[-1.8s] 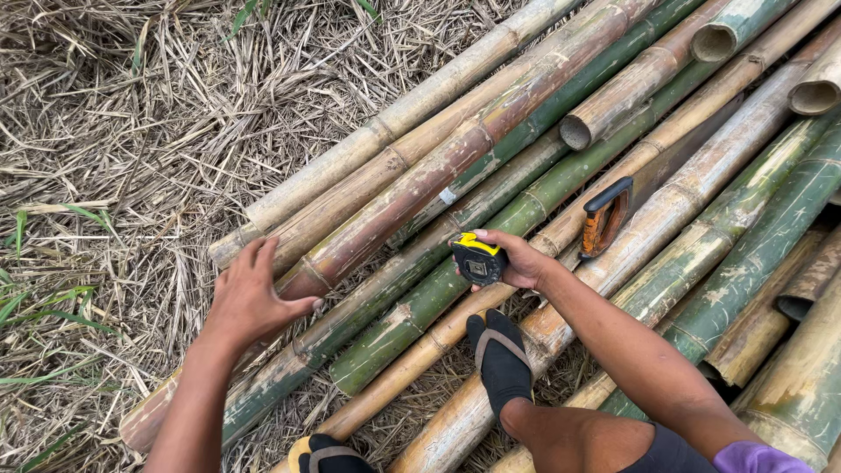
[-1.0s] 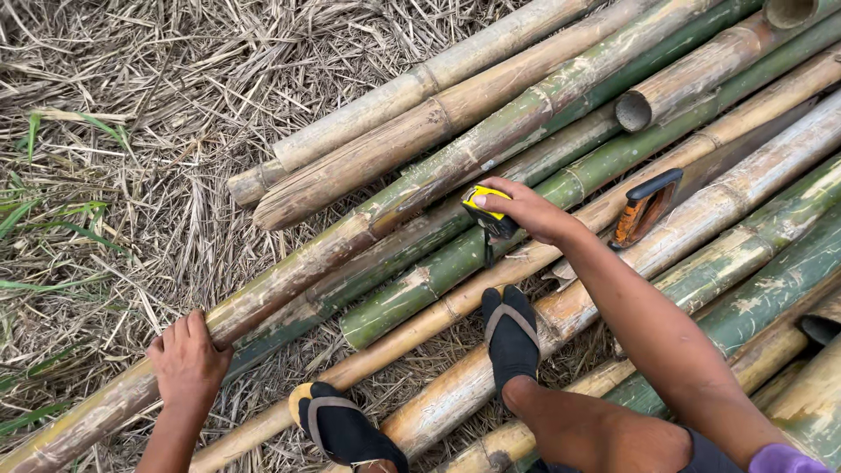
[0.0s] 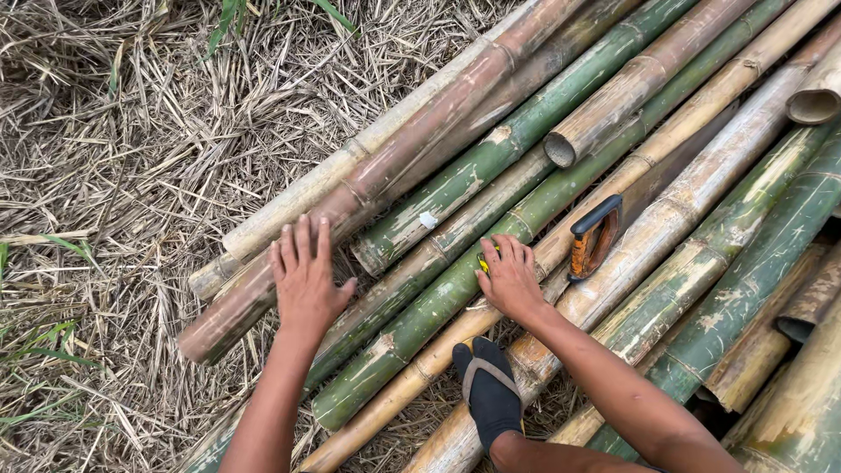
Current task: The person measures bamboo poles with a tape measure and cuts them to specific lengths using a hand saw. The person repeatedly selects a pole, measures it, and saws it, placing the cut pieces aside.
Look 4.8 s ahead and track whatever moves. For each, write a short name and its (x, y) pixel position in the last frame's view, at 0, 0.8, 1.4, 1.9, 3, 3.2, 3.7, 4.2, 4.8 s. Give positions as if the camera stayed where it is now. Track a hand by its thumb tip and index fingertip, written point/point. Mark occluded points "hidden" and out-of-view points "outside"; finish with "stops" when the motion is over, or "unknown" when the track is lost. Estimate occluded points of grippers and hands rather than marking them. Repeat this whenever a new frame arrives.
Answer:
yellow and black tape measure: (486, 261) (483, 262) (481, 261) (504, 168) (497, 184) (484, 193) (400, 242) (378, 260) (325, 368)
reddish-brown and green bamboo pole: (388, 164) (319, 51) outside outside outside outside hidden hidden hidden
long green bamboo pole with pale streaks: (743, 33) (743, 33) (743, 33) (743, 33) outside (442, 125) (248, 312) (157, 418) (192, 440)
left hand: (351, 280)/(321, 214) (264, 120)/(241, 72) (306, 28)/(293, 8) (474, 72)/(470, 60) (503, 117)/(465, 88) (315, 309)/(277, 251) (190, 444)/(109, 401) (178, 425)/(150, 395) (334, 367)/(339, 369)
right hand: (477, 274)/(484, 239) (475, 275)/(478, 246) (473, 274)/(476, 249) (493, 179)/(504, 142) (488, 190)/(499, 164) (475, 199)/(486, 173) (392, 256)/(397, 222) (364, 273)/(374, 244) (326, 398)/(308, 363)

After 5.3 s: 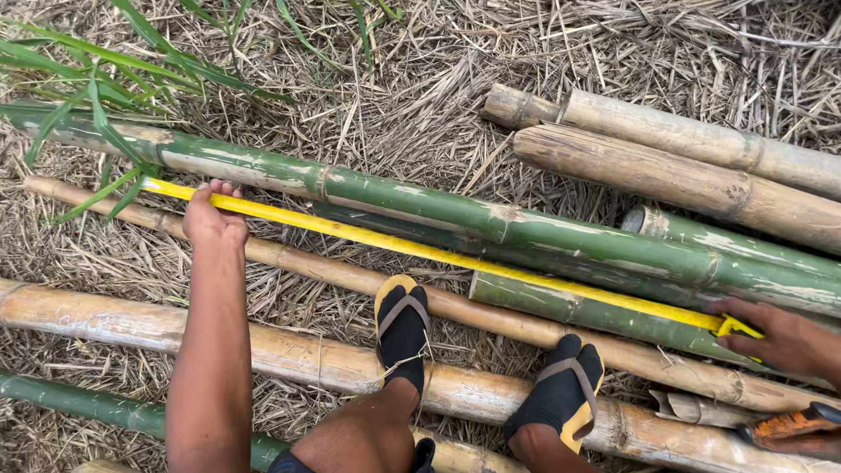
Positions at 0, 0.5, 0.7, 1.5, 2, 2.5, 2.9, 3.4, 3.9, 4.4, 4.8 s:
yellow and black tape measure: (740, 334) (722, 302) (696, 303) (707, 287) (728, 297) (825, 327) (761, 308) (755, 310) (753, 308) (744, 320) (714, 424)
long green bamboo pole with pale streaks: (440, 210) (440, 210) (440, 210) (440, 210) (623, 249) (622, 243) (623, 249) (629, 252) (625, 250) (620, 253) (661, 257)
left hand: (222, 176)/(229, 176) (201, 172)/(214, 168) (221, 169)/(233, 166) (280, 142)/(277, 133) (597, 250)/(595, 230) (676, 292)/(709, 256) (584, 270)/(614, 234) (664, 270)/(601, 239) (666, 277)/(608, 207) (666, 279)/(607, 215) (682, 273)/(618, 204)
right hand: (708, 337)/(699, 303) (678, 312)/(676, 286) (667, 308)/(665, 280) (698, 287)/(697, 278) (705, 288)/(715, 277) (794, 312)/(808, 307) (727, 298)/(737, 292) (721, 300)/(736, 300) (718, 300)/(733, 300) (712, 312)/(730, 307) (656, 414)/(630, 383)

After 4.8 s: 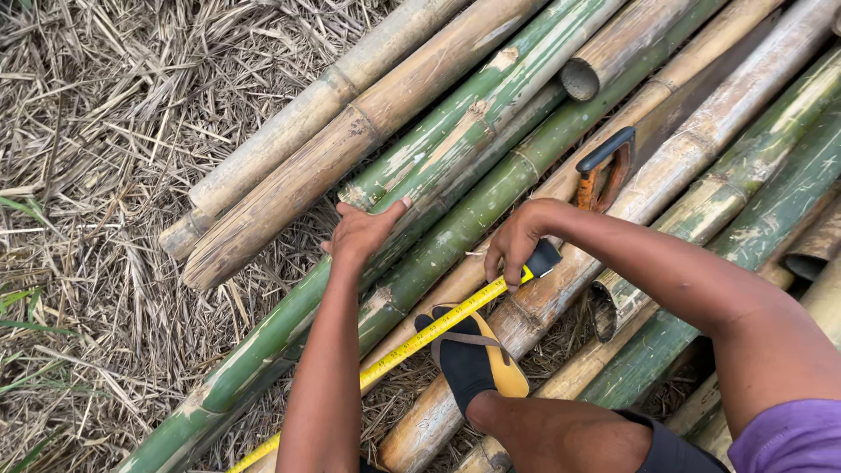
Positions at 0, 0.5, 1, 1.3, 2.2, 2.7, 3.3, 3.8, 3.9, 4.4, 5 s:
yellow and black tape measure: (539, 260) (487, 284) (499, 238) (495, 209) stops
hand saw with orange and black handle: (636, 142) (636, 142) (636, 142) (641, 148) (379, 249) (339, 269) (343, 248) (395, 215) (441, 199) (421, 160) (146, 333)
long green bamboo pole with pale streaks: (388, 210) (386, 210) (384, 217) (392, 213) (335, 244) (339, 252) (332, 252) (327, 266) (318, 270) (226, 309) (220, 307)
left hand: (408, 203)/(333, 206) (411, 202)/(333, 201) (414, 204)/(333, 203) (415, 206)/(344, 205) (336, 248)/(307, 266) (340, 249)/(315, 268) (338, 250)/(311, 265) (343, 285)/(303, 260) (326, 293)/(286, 270) (234, 334)/(197, 325) (214, 317)/(173, 323)
right hand: (517, 294)/(494, 283) (473, 317)/(450, 284) (484, 221)/(510, 173) (581, 191)/(604, 178) (451, 329)/(461, 333) (413, 348)/(419, 340) (422, 333)/(434, 341) (468, 323)/(474, 317) (498, 318)/(506, 320) (465, 294)/(474, 297) (299, 354)/(298, 336)

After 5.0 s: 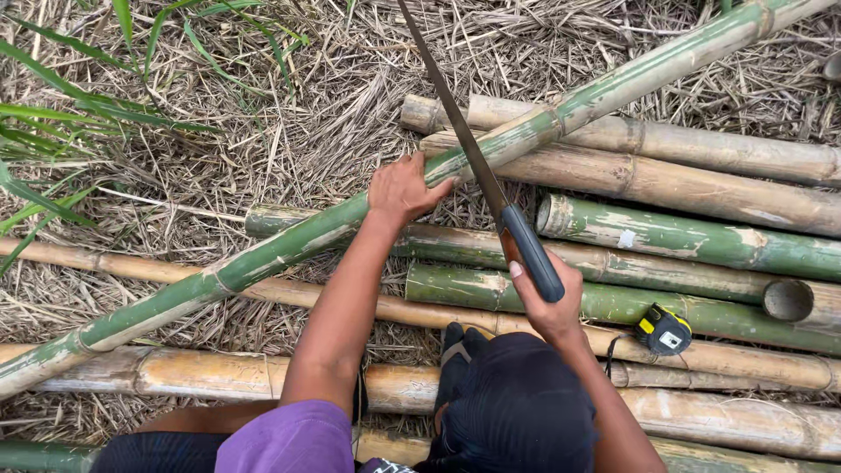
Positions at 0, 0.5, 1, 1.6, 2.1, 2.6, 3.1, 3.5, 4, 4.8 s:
hand saw with orange and black handle: (473, 155) (465, 173) (459, 161) (437, 135) (423, 106) (565, 308) (518, 230) (427, 87) (446, 117) (472, 166)
left hand: (454, 184)/(420, 158) (449, 164)/(419, 170) (450, 163)/(418, 171) (444, 161)/(412, 174) (442, 192)/(418, 140) (449, 192)/(427, 161) (456, 190)/(429, 146) (458, 195)/(428, 142) (455, 199)/(426, 135) (451, 194)/(425, 141)
right hand: (512, 266)/(518, 255) (502, 284)/(504, 277) (495, 261)/(500, 269) (466, 229)/(469, 227) (462, 190)/(465, 190) (616, 425)/(611, 394) (579, 364)/(577, 353) (476, 178)/(481, 177) (500, 223)/(507, 230) (534, 286)/(537, 286)

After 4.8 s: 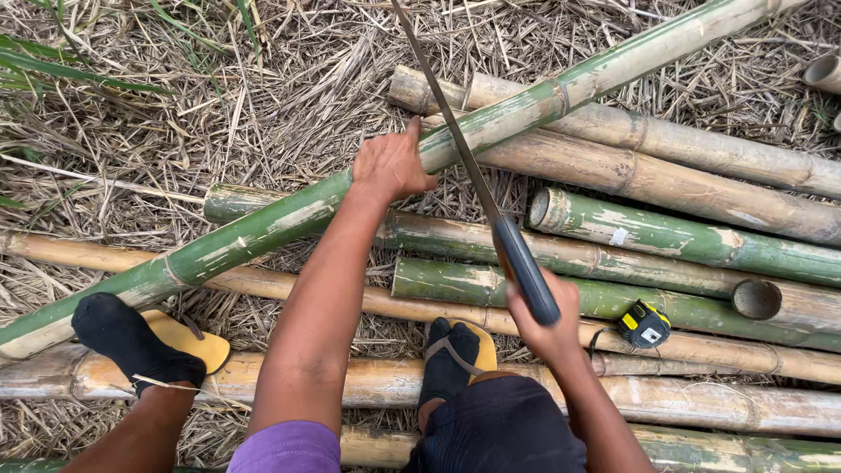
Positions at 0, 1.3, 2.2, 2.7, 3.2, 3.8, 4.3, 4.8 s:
hand saw with orange and black handle: (470, 160) (534, 299) (444, 86) (441, 107) (452, 152) (464, 159) (469, 164) (468, 143)
long green bamboo pole with pale streaks: (405, 160) (403, 155) (402, 158) (399, 152) (398, 155) (403, 157) (395, 161) (382, 145)
left hand: (434, 181)/(412, 115) (435, 181)/(412, 123) (432, 177)/(411, 129) (427, 184)/(407, 129) (430, 179)/(410, 124) (432, 179)/(414, 131) (437, 175)/(424, 109) (419, 166)/(409, 86)
right hand: (512, 293)/(514, 291) (570, 400)/(572, 377) (477, 216)/(481, 215) (470, 229)/(473, 230) (485, 268)/(486, 264) (491, 264)/(496, 266) (504, 275)/(506, 265) (507, 261)/(511, 258)

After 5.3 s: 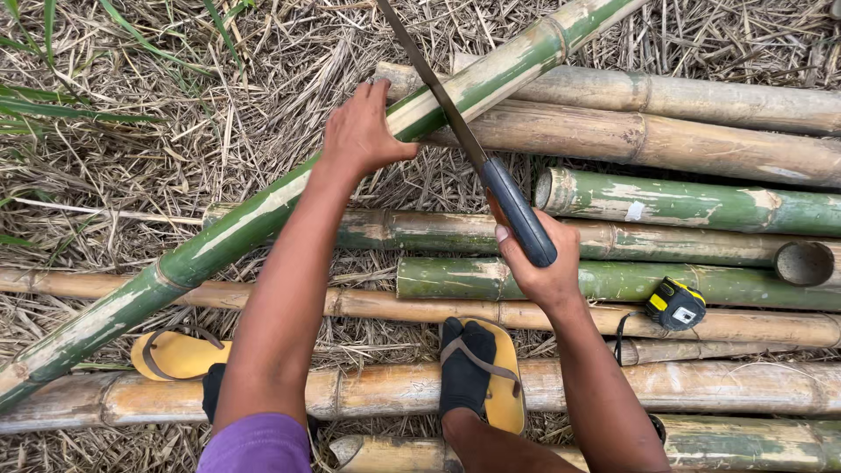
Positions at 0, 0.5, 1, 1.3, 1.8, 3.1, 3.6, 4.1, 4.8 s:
hand saw with orange and black handle: (453, 116) (458, 146) (496, 201) (485, 186) (469, 44) (514, 60) (514, 60) (532, 94) (801, 316)
long green bamboo pole with pale streaks: (361, 142) (361, 157) (366, 162) (365, 162) (240, 255) (203, 378) outside hidden hidden
left hand: (411, 156)/(386, 96) (405, 172)/(381, 141) (407, 173)/(389, 142) (409, 175)/(392, 144) (424, 181)/(398, 124) (435, 400)/(452, 339) (294, 159)/(283, 152) (396, 186)/(399, 184) (418, 55)/(424, 11)
right hand: (502, 234)/(505, 233) (502, 256)/(504, 248) (560, 328)/(563, 315) (546, 314)/(545, 296) (517, 124)/(521, 138) (579, 342)/(580, 290) (225, 64)/(220, 8) (523, 187)/(553, 163) (692, 358)/(716, 380)

